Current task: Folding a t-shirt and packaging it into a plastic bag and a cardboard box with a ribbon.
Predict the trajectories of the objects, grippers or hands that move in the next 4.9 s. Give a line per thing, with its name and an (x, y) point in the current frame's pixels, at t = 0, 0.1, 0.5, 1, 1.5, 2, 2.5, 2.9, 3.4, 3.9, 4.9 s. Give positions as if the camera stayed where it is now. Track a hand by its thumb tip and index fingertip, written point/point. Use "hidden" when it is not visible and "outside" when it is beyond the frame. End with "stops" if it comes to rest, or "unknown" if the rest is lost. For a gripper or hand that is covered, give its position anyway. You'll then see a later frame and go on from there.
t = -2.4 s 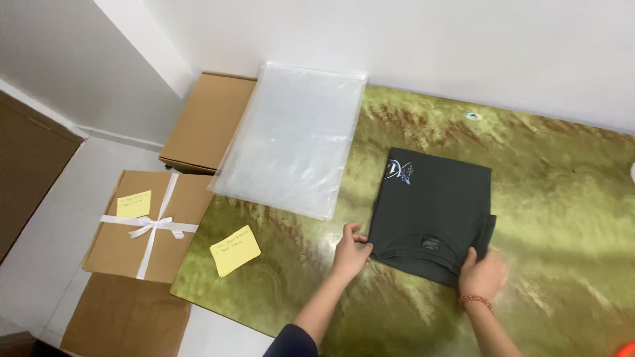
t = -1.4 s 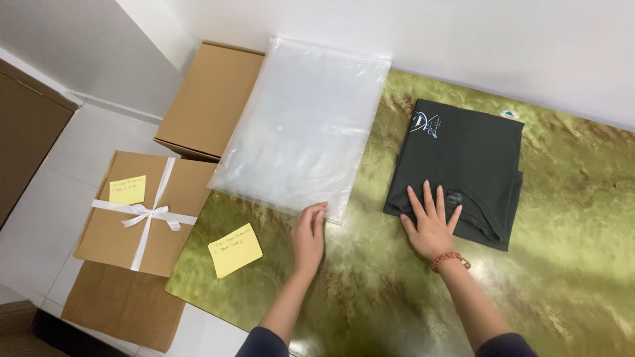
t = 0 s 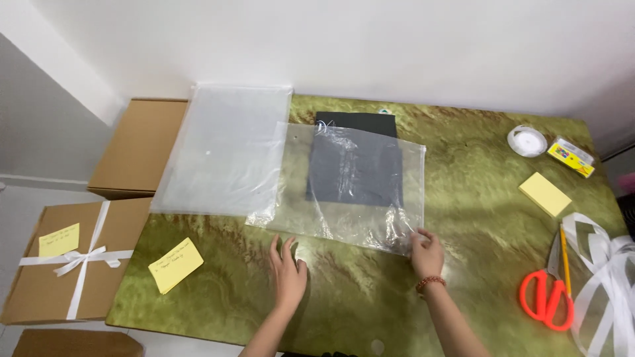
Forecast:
clear plastic zip bag: (344, 186) (345, 187) (331, 196) (334, 201) (305, 195) (295, 193) (293, 191) (293, 190) (294, 191) (303, 182) (306, 190)
left hand: (299, 261)/(295, 241) (310, 266)/(309, 246) (352, 280)/(342, 255) (364, 309)/(363, 283) (286, 284)/(273, 266) (371, 257)/(375, 236) (370, 240)/(368, 232) (371, 241)/(367, 234) (371, 235)/(369, 232) (293, 266)/(289, 268) (293, 279)/(283, 274)
right hand: (412, 235)/(416, 231) (424, 242)/(429, 242) (372, 288)/(374, 298) (413, 276)/(406, 268) (397, 247)/(396, 243) (382, 229)/(380, 231) (379, 230)/(378, 233) (378, 229)/(378, 237) (374, 230)/(375, 235) (385, 220)/(385, 226) (391, 233)/(393, 239)

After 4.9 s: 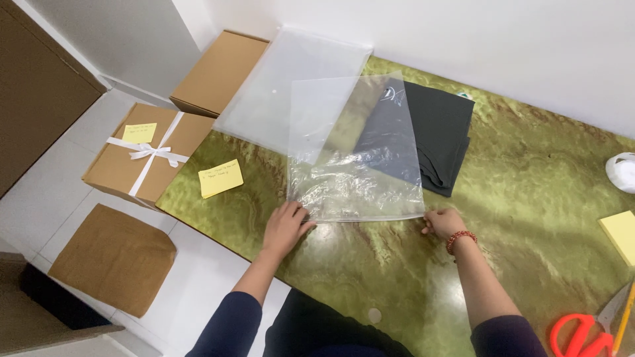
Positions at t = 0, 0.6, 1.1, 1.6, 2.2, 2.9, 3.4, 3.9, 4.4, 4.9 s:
dark folded t-shirt: (417, 136) (417, 136) (417, 136) (417, 136) (417, 136) (416, 136) (438, 179) (448, 259) (443, 255) (444, 262)
clear plastic zip bag: (352, 149) (354, 147) (360, 144) (367, 144) (341, 132) (326, 128) (337, 123) (356, 134) (339, 136) (345, 135)
left hand: (314, 224)/(307, 217) (335, 223)/(334, 214) (332, 211)/(335, 212) (342, 190)/(356, 166) (331, 201)/(356, 175) (330, 190)/(319, 162) (347, 183)/(343, 152) (367, 199)/(387, 165) (362, 212)/(361, 194) (383, 210)/(377, 183)
right hand: (426, 218)/(425, 224) (427, 212)/(426, 218) (438, 204)/(438, 209) (365, 203)/(369, 184) (330, 166)/(334, 124) (398, 173)/(401, 158) (426, 237)/(429, 213) (460, 302)/(444, 299) (428, 195)/(427, 178) (432, 203)/(435, 198)

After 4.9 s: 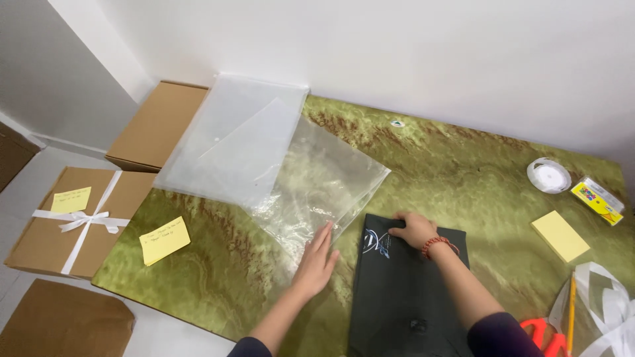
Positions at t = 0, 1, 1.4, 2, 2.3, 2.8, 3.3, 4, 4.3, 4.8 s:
dark folded t-shirt: (411, 288) (395, 291) (383, 273) (370, 248) (369, 249) (350, 230) (362, 236) (387, 240) (351, 206) (354, 217)
clear plastic zip bag: (293, 180) (313, 191) (312, 186) (316, 180) (317, 181) (312, 179) (313, 179) (319, 190) (318, 189) (330, 193)
left hand: (339, 250)/(331, 223) (378, 255)/(370, 228) (382, 243)/(375, 215) (360, 262)/(357, 235) (358, 264)/(357, 237) (352, 266)/(351, 240) (344, 270)/(339, 244) (375, 281)/(369, 250) (372, 277)/(367, 248) (392, 267)/(389, 241)
right hand: (389, 231)/(392, 225) (440, 261)/(445, 263) (415, 245)/(414, 244) (414, 244)/(414, 250) (402, 254)/(400, 253) (378, 212)/(379, 218) (423, 247)/(440, 230) (413, 273)/(426, 259) (377, 239)/(380, 232) (395, 246)/(396, 240)

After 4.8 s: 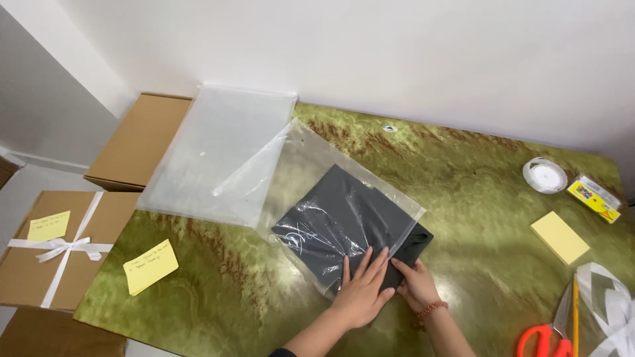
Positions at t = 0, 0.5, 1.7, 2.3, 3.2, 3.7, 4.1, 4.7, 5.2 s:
dark folded t-shirt: (350, 240) (337, 237) (286, 236) (287, 240) (287, 240) (287, 240) (287, 240) (271, 266) (282, 253)
clear plastic zip bag: (322, 211) (334, 221) (324, 230) (325, 228) (316, 255) (315, 252) (315, 252) (309, 260) (310, 255)
left hand: (393, 288)/(388, 257) (389, 315)/(387, 282) (289, 303)/(290, 314) (286, 304)/(278, 300) (267, 334)/(230, 303) (304, 305)/(300, 279) (241, 332)/(241, 303) (264, 350)/(264, 347) (256, 320)/(259, 321)
right hand: (393, 259)/(394, 253) (376, 261)/(368, 256) (299, 289)/(309, 269) (311, 310)/(305, 282) (303, 303)/(299, 274) (351, 291)/(350, 264) (406, 274)/(411, 252) (263, 355)/(262, 340) (262, 316)/(261, 311)

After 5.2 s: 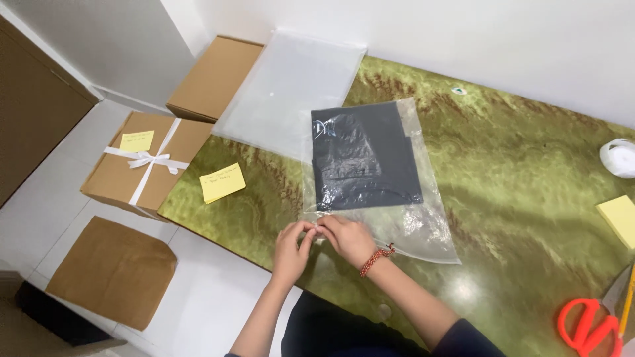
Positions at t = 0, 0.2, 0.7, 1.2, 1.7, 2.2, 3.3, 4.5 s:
dark folded t-shirt: (364, 157) (365, 156) (366, 157) (361, 160) (357, 163) (357, 160) (356, 153) (423, 191)
clear plastic zip bag: (373, 181) (374, 180) (374, 183) (360, 180) (359, 183) (361, 191) (360, 162) (423, 201)
left hand: (314, 230)/(317, 232) (316, 225)/(318, 229) (327, 218)/(328, 224) (277, 197)/(281, 200) (288, 203)/(292, 206) (288, 217)/(286, 212) (286, 174)/(291, 175) (354, 214)/(350, 213)
right hand: (319, 230)/(318, 227) (323, 225)/(322, 224) (330, 224)/(325, 223) (354, 221)/(353, 219) (442, 234)/(443, 233) (437, 222)/(440, 222) (446, 179)/(443, 180) (494, 256)/(494, 264)

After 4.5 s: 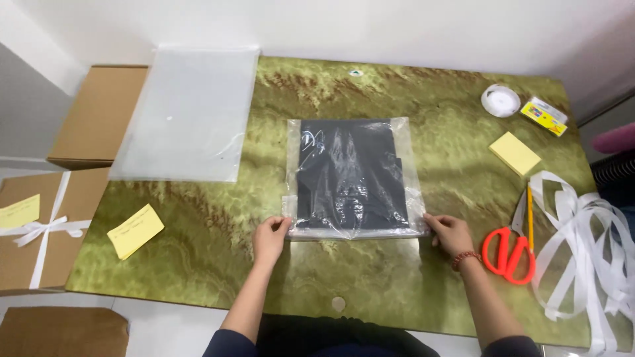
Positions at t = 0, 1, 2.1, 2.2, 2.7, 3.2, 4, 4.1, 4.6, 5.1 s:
dark folded t-shirt: (350, 177) (349, 189) (344, 201) stops
clear plastic zip bag: (352, 186) (352, 195) (347, 205) stops
left hand: (291, 219)/(288, 220) (290, 236)/(284, 242) (313, 211)/(310, 191) (334, 212)/(332, 191) (337, 222)/(335, 199) (337, 221)/(335, 199) (336, 220)/(333, 195) (337, 220)/(333, 194) (338, 218)/(319, 188) (333, 216)/(307, 190)
right hand: (423, 218)/(426, 224) (422, 234)/(425, 236) (369, 197)/(372, 175) (346, 206)/(348, 182) (337, 217)/(332, 194) (339, 214)/(334, 193) (369, 171)/(377, 155) (374, 167)/(383, 153) (393, 145)/(409, 139) (293, 184)/(289, 167)

